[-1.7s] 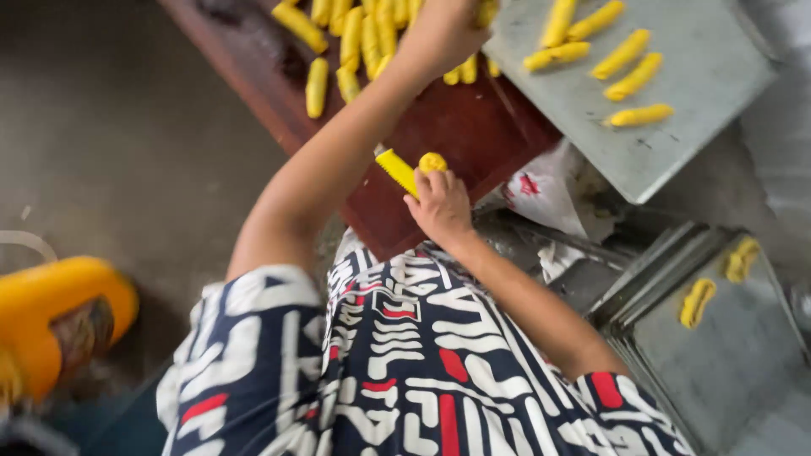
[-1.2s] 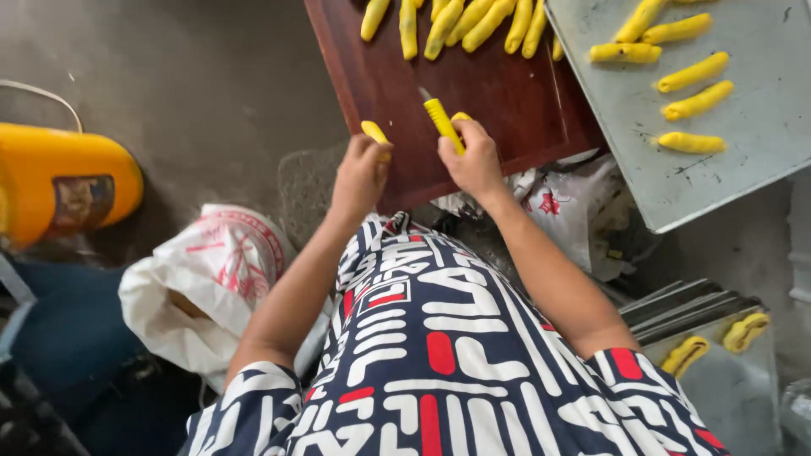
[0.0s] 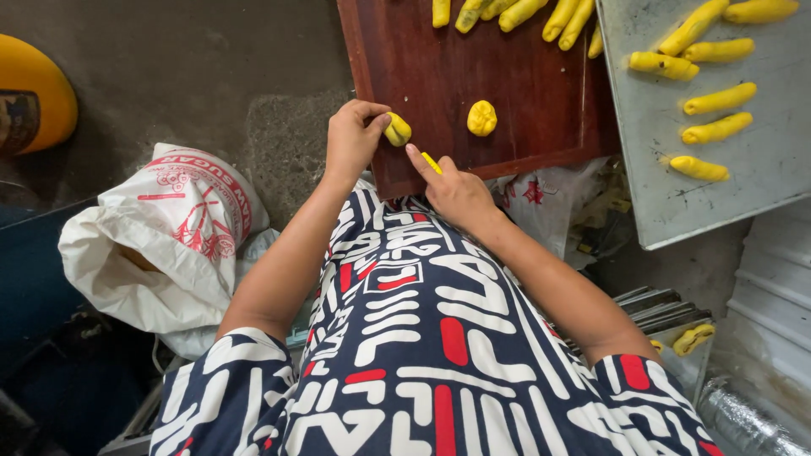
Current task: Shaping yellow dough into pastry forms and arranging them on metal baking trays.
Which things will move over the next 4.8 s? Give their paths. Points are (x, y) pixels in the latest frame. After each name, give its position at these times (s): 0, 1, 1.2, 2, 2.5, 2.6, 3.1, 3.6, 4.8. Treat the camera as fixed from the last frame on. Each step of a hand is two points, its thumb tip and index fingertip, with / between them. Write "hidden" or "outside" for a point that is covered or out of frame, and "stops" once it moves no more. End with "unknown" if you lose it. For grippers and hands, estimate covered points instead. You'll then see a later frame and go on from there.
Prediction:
yellow utility knife: (427, 160) (450, 113) (445, 132) (469, 111) (469, 111) (469, 111) (469, 111) (504, 154) (468, 170)
yellow dough roll: (397, 128) (413, 140) (434, 152) (732, 303) (741, 333) (713, 351) stops
yellow dough roll: (663, 66) (663, 66) (663, 66) (663, 66) (663, 66) (663, 66) (663, 66) (780, 39) (446, 131)
left hand: (387, 116)/(385, 108) (421, 146)/(415, 133) (424, 141)/(422, 132) (730, 288)/(731, 268) (677, 332)/(725, 322) (682, 344)/(732, 336) (630, 42)/(649, 14) (675, 41)/(672, 32) (430, 113)/(424, 107)
right hand: (432, 187)/(410, 147) (449, 145)/(454, 105) (454, 164)/(459, 130) (715, 319)/(729, 308) (740, 340)/(761, 340) (775, 351)/(794, 356) (605, 209)/(608, 196) (499, 185)/(518, 162) (461, 196)/(455, 152)

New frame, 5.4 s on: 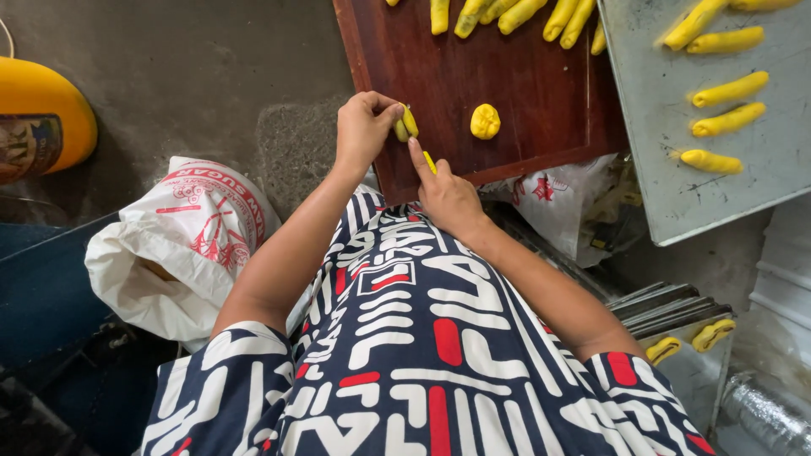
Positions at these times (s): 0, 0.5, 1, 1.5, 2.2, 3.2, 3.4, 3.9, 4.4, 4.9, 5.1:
yellow utility knife: (427, 160) (439, 182) (459, 143) (469, 156) (469, 156) (469, 156) (465, 184) (436, 147) (429, 168) (457, 201) (451, 209)
yellow dough roll: (404, 123) (404, 127) (435, 138) (607, 184) (775, 297) (677, 418) stops
yellow dough roll: (694, 23) (694, 23) (694, 23) (694, 23) (694, 23) (694, 23) (694, 23) (552, 69) (433, 107) (417, 167) (414, 165)
left hand: (399, 107)/(393, 106) (399, 108)/(393, 105) (429, 126)/(422, 123) (585, 179)/(591, 156) (770, 272)/(777, 270) (499, 88)/(511, 63) (508, 26)/outside outside (434, 109)/(439, 92) (422, 175)/(420, 159) (406, 148)/(405, 138)
right hand: (423, 187)/(414, 141) (439, 206)/(430, 160) (460, 169)/(477, 128) (582, 200)/(592, 179) (762, 305)/(766, 304) (519, 217)/(520, 205) (474, 205)/(476, 185) (485, 219)/(501, 186) (425, 202)/(438, 161) (457, 218)/(469, 180) (444, 231)/(443, 192)

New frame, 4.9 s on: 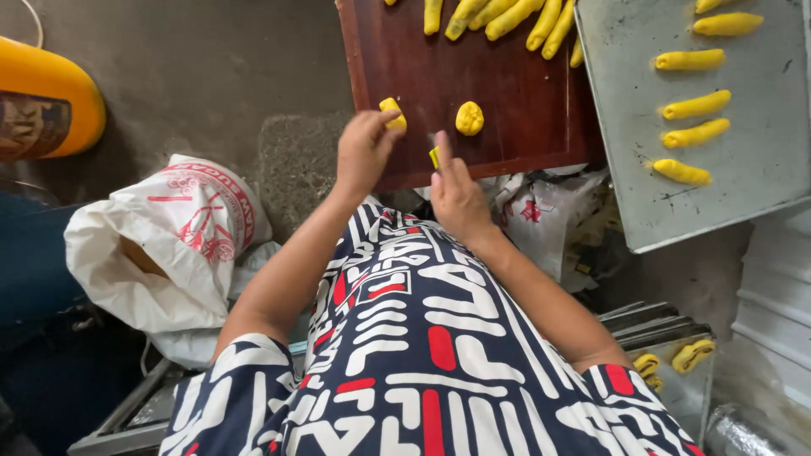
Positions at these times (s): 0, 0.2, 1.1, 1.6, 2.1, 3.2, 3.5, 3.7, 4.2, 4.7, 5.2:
yellow utility knife: (435, 157) (429, 166) (424, 162) (435, 177) (450, 122) (425, 131) (425, 131) (425, 131) (425, 131) (425, 131) (476, 187)
yellow dough roll: (393, 115) (393, 118) (402, 127) (403, 128) (414, 128) (689, 343) (665, 330) (674, 337) stops
yellow dough roll: (682, 171) (682, 171) (682, 171) (682, 171) (682, 171) (682, 171) (682, 171) (682, 171) (758, 93) (610, 205) (459, 179)
left hand: (401, 133)/(399, 116) (386, 107)/(385, 98) (397, 110)/(393, 105) (394, 111)/(392, 106) (426, 126)/(421, 117) (764, 363)/(764, 353) (723, 353)/(744, 353) (705, 375)/(732, 366) (549, 225)/(571, 210) (541, 191)/(539, 168) (449, 197)/(457, 183)
right hand: (436, 177)/(447, 135) (423, 191)/(420, 146) (421, 190)/(411, 144) (433, 207)/(423, 161) (452, 159)/(460, 116) (753, 403)/(762, 394) (728, 381)/(743, 383) (778, 395)/(799, 398) (685, 91)/(708, 57) (585, 208)/(603, 195) (478, 206)/(495, 184)

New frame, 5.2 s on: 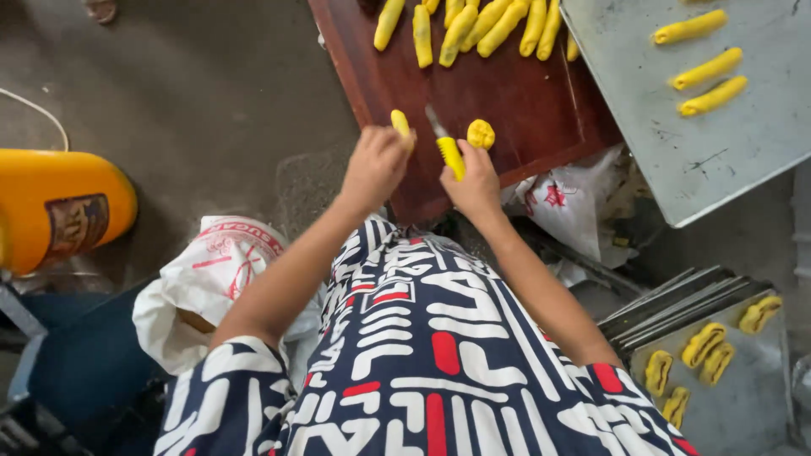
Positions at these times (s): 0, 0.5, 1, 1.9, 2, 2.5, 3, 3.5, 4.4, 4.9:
yellow utility knife: (447, 149) (452, 170) (437, 169) (431, 166) (431, 166) (441, 173) (462, 160) (427, 145) stops
yellow dough roll: (400, 124) (410, 135) (405, 129) (409, 130) (411, 130) (414, 130) (426, 161) (568, 175) outside outside
left hand: (408, 154)/(413, 138) (410, 130)/(413, 121) (401, 113)/(403, 106) (407, 116)/(407, 111) (408, 116)/(407, 111) (408, 113)/(408, 108) (443, 159)/(436, 152) (552, 179)/(558, 159) outside outside
right hand: (448, 166)/(462, 140) (450, 189)/(460, 148) (432, 193)/(425, 149) (429, 191)/(419, 147) (429, 190)/(419, 146) (442, 202)/(430, 156) (462, 190)/(473, 151) (556, 189)/(570, 164) outside outside

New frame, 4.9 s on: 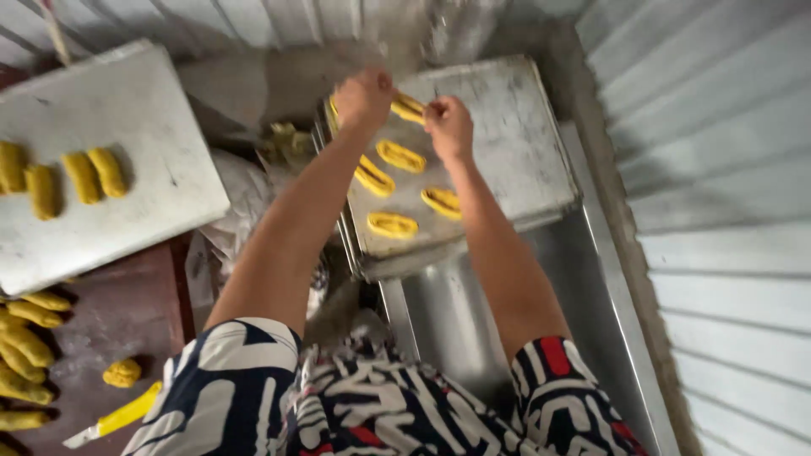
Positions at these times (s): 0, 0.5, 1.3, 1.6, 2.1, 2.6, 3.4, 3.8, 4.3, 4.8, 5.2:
yellow utility knife: (120, 417) (120, 417) (174, 425) (212, 397) (278, 346) (185, 410) (212, 442) (208, 440) (212, 435) (213, 434) (192, 419)
yellow dough roll: (408, 108) (314, 403) stops
yellow dough roll: (42, 191) (42, 191) (42, 191) (80, 212) (36, 343) outside outside outside outside outside outside
left hand: (396, 91)/(388, 84) (378, 135)/(376, 118) (49, 390)/(36, 383) (91, 241)/(72, 234) (33, 358)/(19, 347) outside outside outside outside outside outside
right hand: (428, 107)/(431, 105) (408, 92)/(411, 69) outside/(130, 455) (238, 407)/(217, 390) (248, 378)/(246, 373) outside/(115, 448) outside outside outside outside outside

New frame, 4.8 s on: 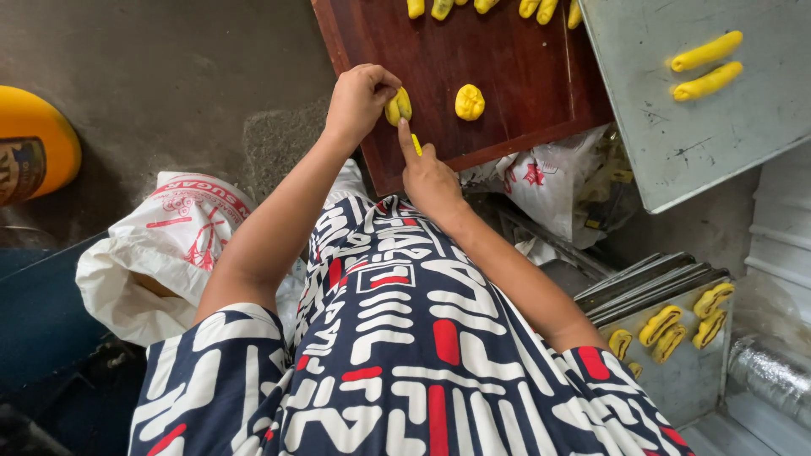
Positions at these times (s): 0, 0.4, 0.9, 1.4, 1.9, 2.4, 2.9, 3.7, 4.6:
yellow utility knife: (414, 143) (444, 123) (396, 92) (396, 92) (396, 92) (396, 92) (396, 92) (574, 258) (520, 207)
yellow dough roll: (398, 105) (411, 121) (447, 118) (674, 209) (792, 335) (765, 329) (765, 329) (765, 329) hidden
yellow dough roll: outside outside outside outside hidden hidden hidden outside (412, 147)
left hand: (392, 90)/(394, 82) (415, 130)/(415, 105) (431, 106)/(440, 102) (662, 188)/(675, 165) (795, 318)/(796, 305) (735, 324)/(767, 321) (445, 150)/(467, 124) outside (424, 136)/(425, 128)
right hand: (410, 168)/(406, 121) (442, 153)/(454, 106) (456, 129)/(452, 107) (646, 221)/(665, 202) (769, 333)/(777, 333) (772, 338)/(800, 338) (519, 193)/(520, 180) (568, 271)/(583, 256) (521, 224)/(533, 194)

